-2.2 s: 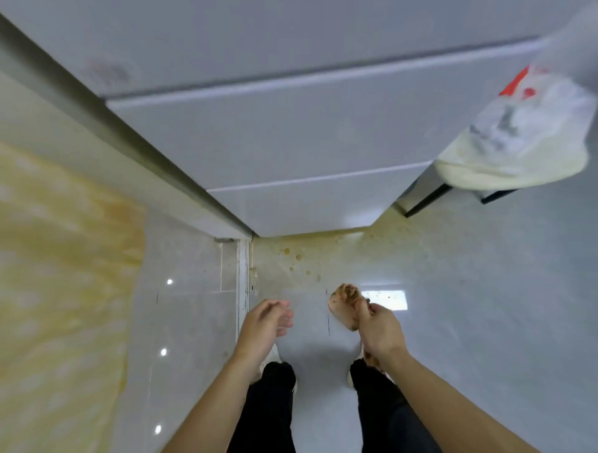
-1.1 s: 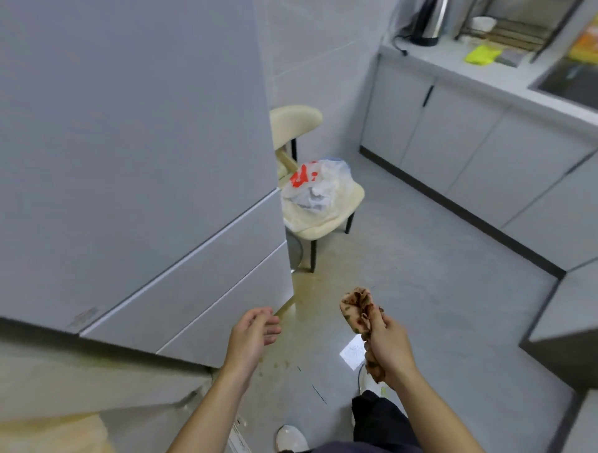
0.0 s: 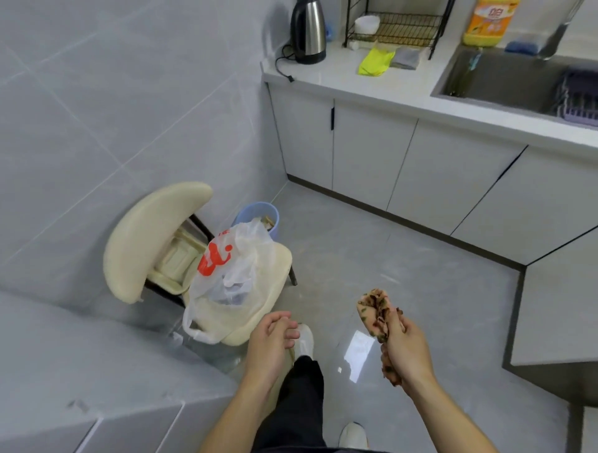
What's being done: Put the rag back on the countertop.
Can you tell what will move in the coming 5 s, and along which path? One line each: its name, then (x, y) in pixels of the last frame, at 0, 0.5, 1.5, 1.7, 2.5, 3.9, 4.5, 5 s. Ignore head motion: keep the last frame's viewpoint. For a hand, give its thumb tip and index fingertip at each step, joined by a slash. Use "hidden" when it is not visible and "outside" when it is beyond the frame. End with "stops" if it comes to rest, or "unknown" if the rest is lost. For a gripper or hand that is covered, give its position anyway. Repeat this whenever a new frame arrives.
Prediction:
pink floral rag: (377, 319) (369, 205) (411, 75) (409, 65) (393, 51) (403, 41) outside (397, 54)
left hand: (282, 323)/(291, 317) (293, 193)/(301, 194) (361, 82)/(367, 82) (374, 68)/(380, 68) (380, 53)/(383, 48) (367, 40)/(370, 38) outside (364, 62)/(363, 62)
right hand: (393, 307)/(383, 332) (383, 197)/(370, 211) (422, 64)/(413, 80) (421, 55)/(412, 69) (408, 48)/(406, 51) (445, 25)/(443, 25) outside (433, 69)/(427, 70)

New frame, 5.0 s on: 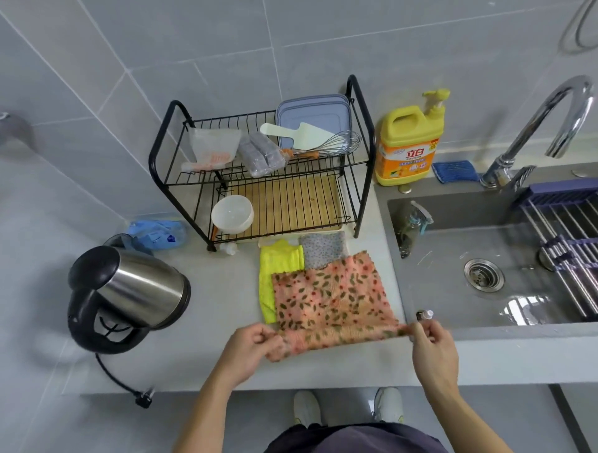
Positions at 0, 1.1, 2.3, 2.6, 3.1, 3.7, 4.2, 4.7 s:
left hand: (280, 343)/(278, 344) (272, 305)/(276, 301) (281, 291)/(284, 291) (279, 288)/(281, 286) (270, 296)/(274, 290) (277, 290)/(280, 287) (283, 296)/(284, 291) (273, 297)/(281, 288)
right hand: (414, 328)/(407, 334) (392, 285)/(388, 288) (377, 273)/(374, 273) (387, 270)/(382, 268) (388, 274)/(385, 268) (381, 271)/(381, 270) (371, 275)/(371, 266) (370, 275)/(375, 274)

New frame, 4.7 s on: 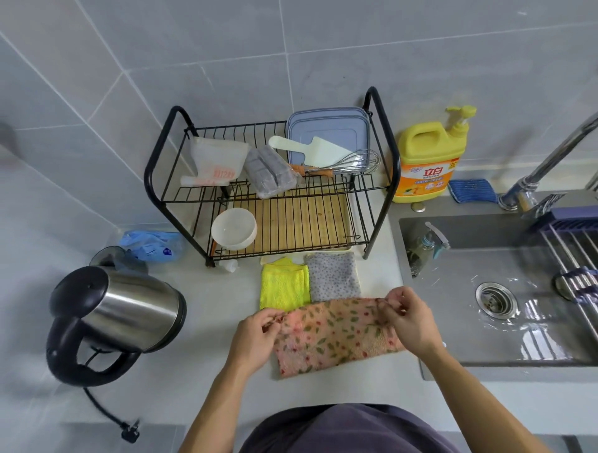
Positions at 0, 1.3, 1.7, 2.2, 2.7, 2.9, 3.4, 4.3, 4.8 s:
pink floral rag: (335, 335) (339, 353) (343, 347) (340, 347) (313, 353) (313, 351) (308, 355) stops
left hand: (276, 324)/(284, 314) (270, 334)/(279, 333) (278, 337)/(274, 321) (288, 377)/(277, 373) (311, 346)/(324, 349) (310, 360)/(312, 341) (292, 364)/(273, 334) (296, 338)/(287, 328) (282, 334)/(284, 334)
right hand: (382, 305)/(387, 305) (403, 347)/(401, 343) (407, 325)/(413, 316) (395, 359)/(410, 359) (329, 376)/(323, 343) (307, 399)/(300, 365) (331, 381)/(329, 357) (338, 382)/(334, 364) (338, 379)/(334, 364)

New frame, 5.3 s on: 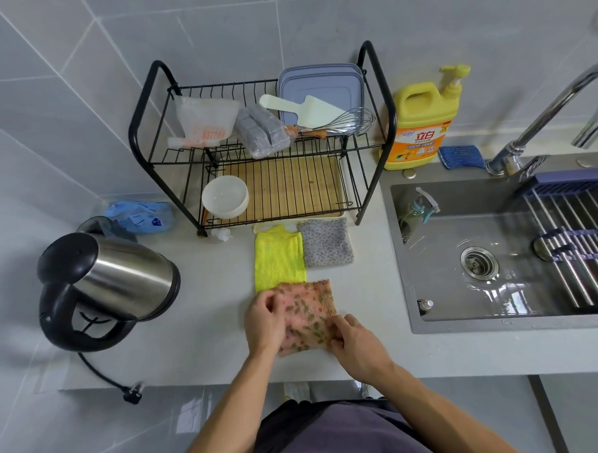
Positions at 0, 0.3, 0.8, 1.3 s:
pink floral rag: (306, 316) (303, 315) (313, 321) (338, 333)
left hand: (278, 295)/(280, 297) (280, 310)/(273, 323) (292, 310)/(304, 295) (324, 323)/(320, 315)
right hand: (333, 338)/(328, 323) (326, 338)/(338, 327) (339, 339)/(339, 329) (364, 316)/(361, 310)

